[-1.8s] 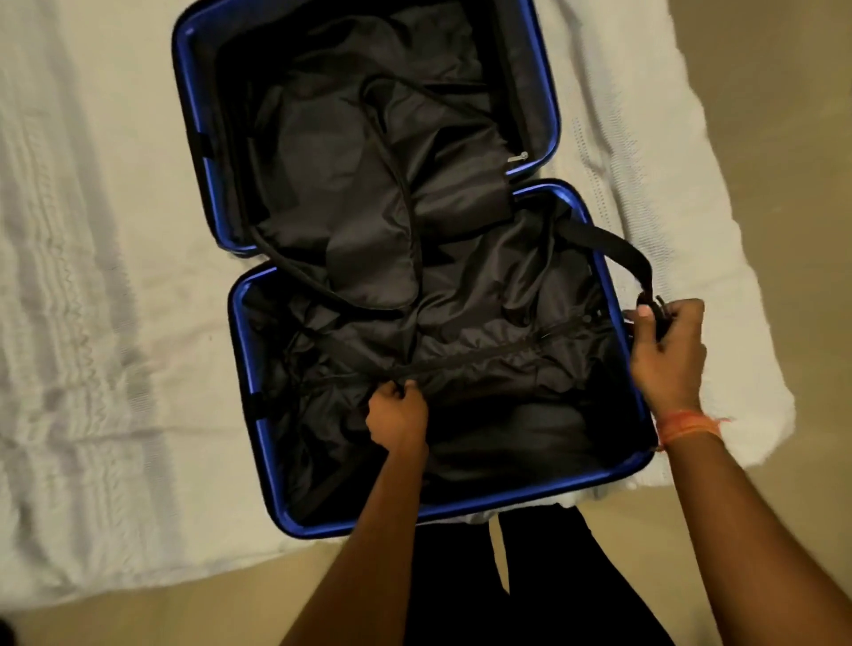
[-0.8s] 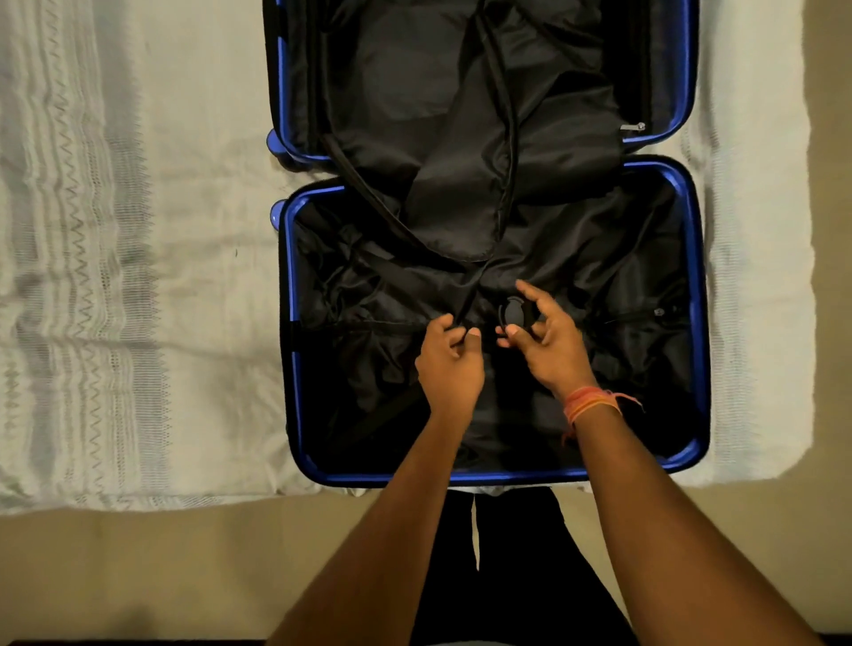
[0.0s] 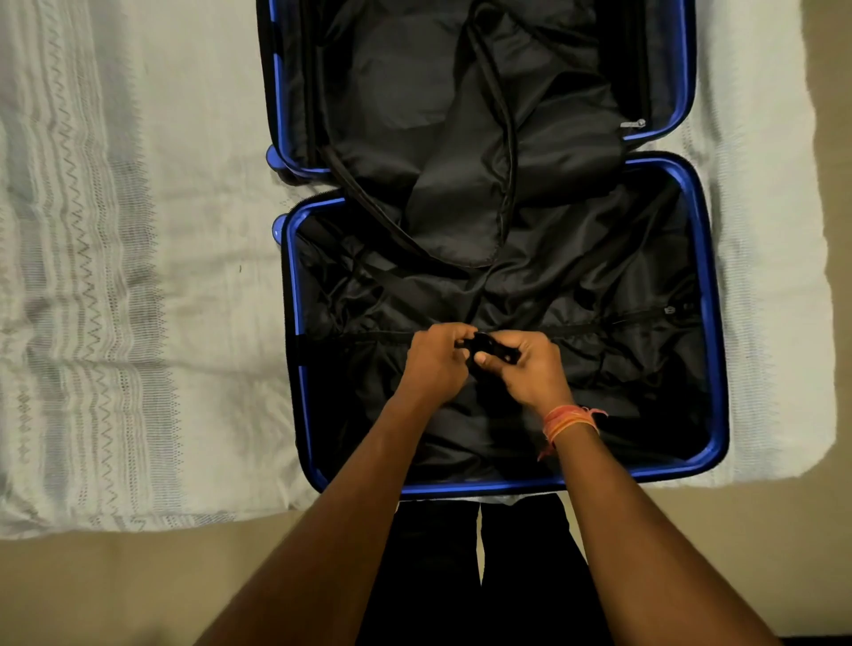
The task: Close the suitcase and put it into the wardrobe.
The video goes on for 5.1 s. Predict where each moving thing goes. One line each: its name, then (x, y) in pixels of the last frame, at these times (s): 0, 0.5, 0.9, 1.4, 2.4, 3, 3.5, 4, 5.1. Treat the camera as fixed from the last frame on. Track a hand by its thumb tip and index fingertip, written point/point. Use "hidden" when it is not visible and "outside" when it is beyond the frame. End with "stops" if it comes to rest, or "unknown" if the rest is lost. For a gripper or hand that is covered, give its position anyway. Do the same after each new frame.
left hand: (458, 352)/(470, 333) (480, 342)/(478, 331) (475, 338)/(474, 325) (480, 331)/(483, 323) (464, 346)/(473, 340) (438, 264)/(402, 259) (406, 87)/(413, 115) (491, 30)/(447, 31) (556, 127)/(524, 119)
right hand: (474, 359)/(473, 341) (488, 339)/(480, 313) (502, 341)/(492, 318) (497, 337)/(493, 337) (481, 354)/(481, 335) (538, 273)/(546, 254) (494, 146)/(473, 183) (546, 144)/(556, 119) (618, 164)/(635, 130)

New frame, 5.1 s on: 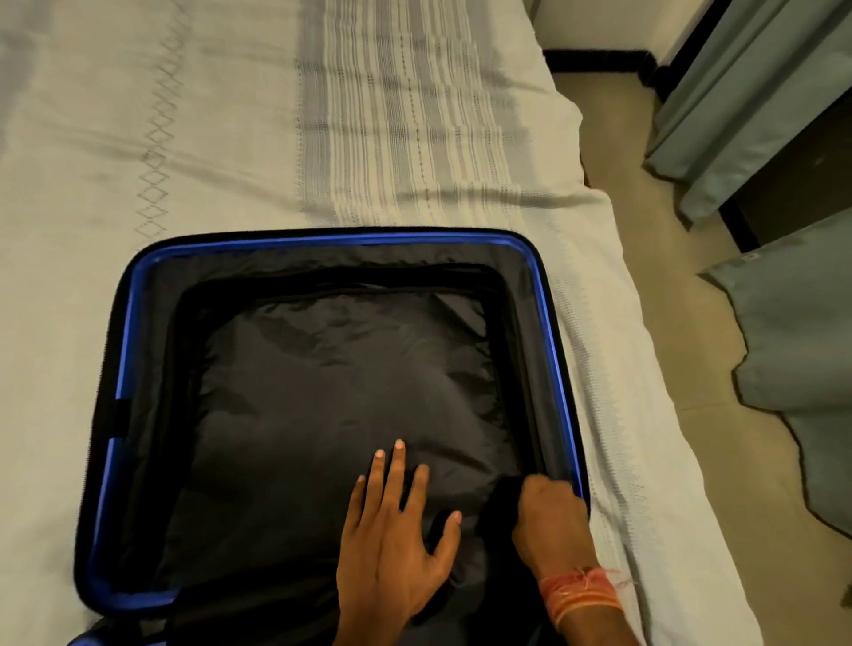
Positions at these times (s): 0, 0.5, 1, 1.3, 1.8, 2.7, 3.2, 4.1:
left hand: (453, 520)/(420, 481) (459, 528)/(425, 488) (474, 333)/(448, 307) (486, 288)/(483, 278) (437, 248)/(434, 259) (147, 304)/(161, 321) (133, 424)/(132, 450) (93, 609)/outside
right hand: (526, 566)/(538, 525) (554, 577)/(553, 531) (515, 317)/(510, 315) (498, 267)/(491, 270) (490, 300)/(494, 257) (172, 301)/(159, 293) (201, 304)/(197, 304) (133, 499)/(156, 508)

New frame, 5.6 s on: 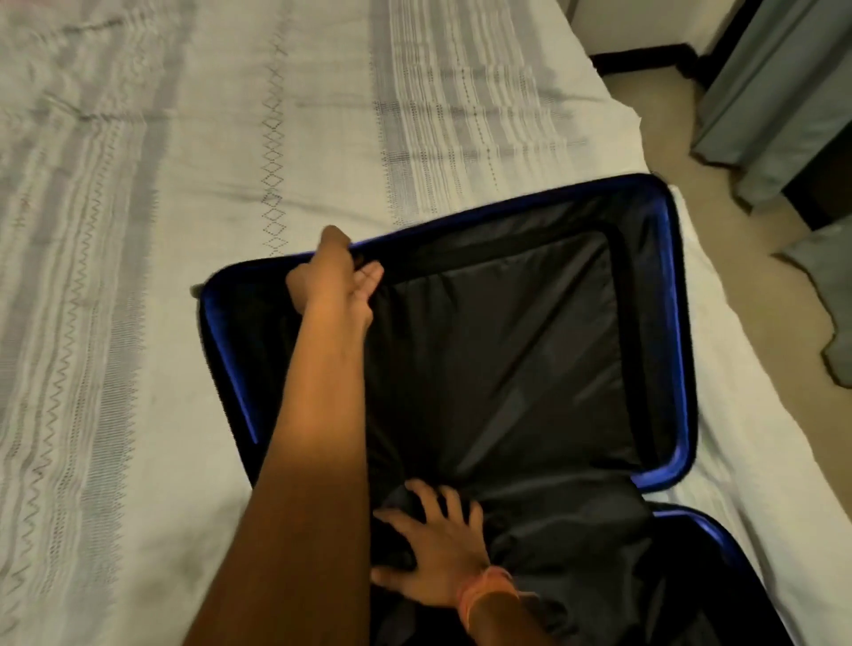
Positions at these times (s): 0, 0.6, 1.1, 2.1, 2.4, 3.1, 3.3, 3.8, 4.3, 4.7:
black suitcase with blue trim: (486, 426) (549, 599) outside (538, 625) (535, 604) outside outside stops
left hand: (353, 241)/(354, 248) outside unknown
right hand: (382, 574)/(384, 508) outside/(775, 588) unknown

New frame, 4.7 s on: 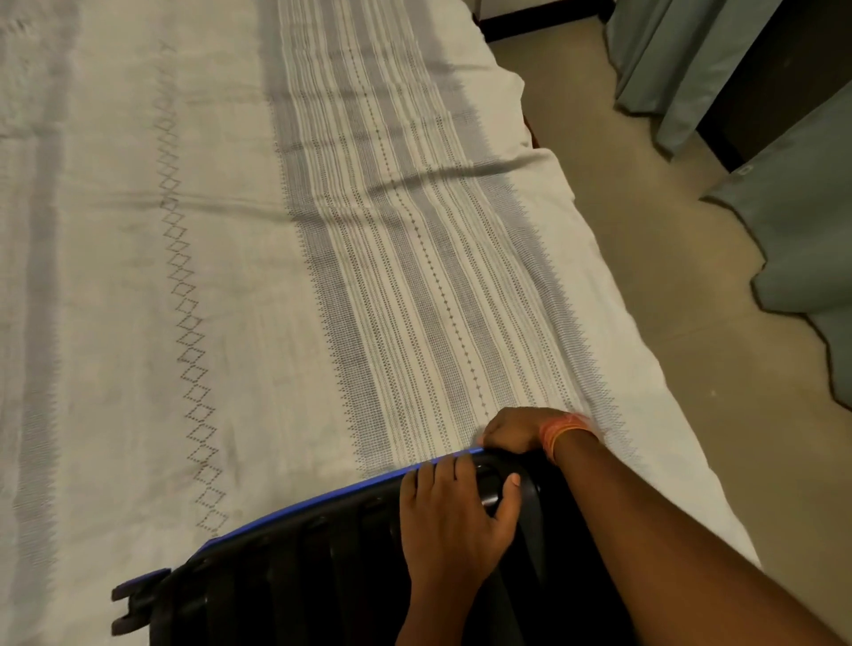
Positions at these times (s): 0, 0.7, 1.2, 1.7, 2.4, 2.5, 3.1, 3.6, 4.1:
black suitcase with blue trim: (393, 573) (393, 573) (426, 592) (431, 609) outside (400, 636) (388, 619) (402, 619) (408, 604)
left hand: (510, 481)/(470, 480) (510, 485)/(473, 482) (540, 457)/(498, 486) (584, 468)/(552, 453) (632, 555)/(606, 490) (632, 558)/(607, 490) outside outside outside
right hand: (478, 444)/(489, 459) (512, 424)/(514, 417) (522, 443)/(523, 450) (599, 477)/(585, 459) (660, 614)/(644, 582) outside/(663, 623) outside outside outside

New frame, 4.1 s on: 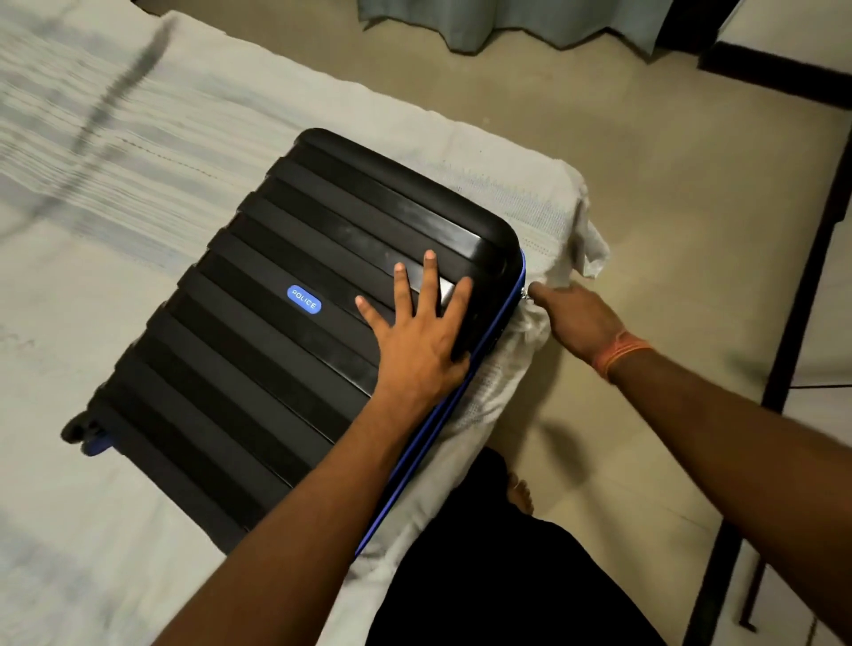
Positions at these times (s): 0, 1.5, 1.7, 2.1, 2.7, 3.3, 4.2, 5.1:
black suitcase with blue trim: (313, 333) (368, 304) (375, 292) (382, 295) (384, 284) (433, 310) (427, 327) (427, 327)
left hand: (463, 351)/(461, 277) (265, 579)/(290, 573) (288, 587)/(300, 583) (299, 610)/(307, 592) (244, 598)/(263, 585) (146, 465)/(162, 459) (133, 408)/(143, 409) (48, 376)/(63, 370)
right hand: (551, 308)/(535, 299) (322, 604)/(331, 588) (309, 628)/(314, 613) outside (293, 599)/(267, 590) (261, 644)/(277, 632) (100, 451)/(108, 428) (82, 441)/(109, 410)

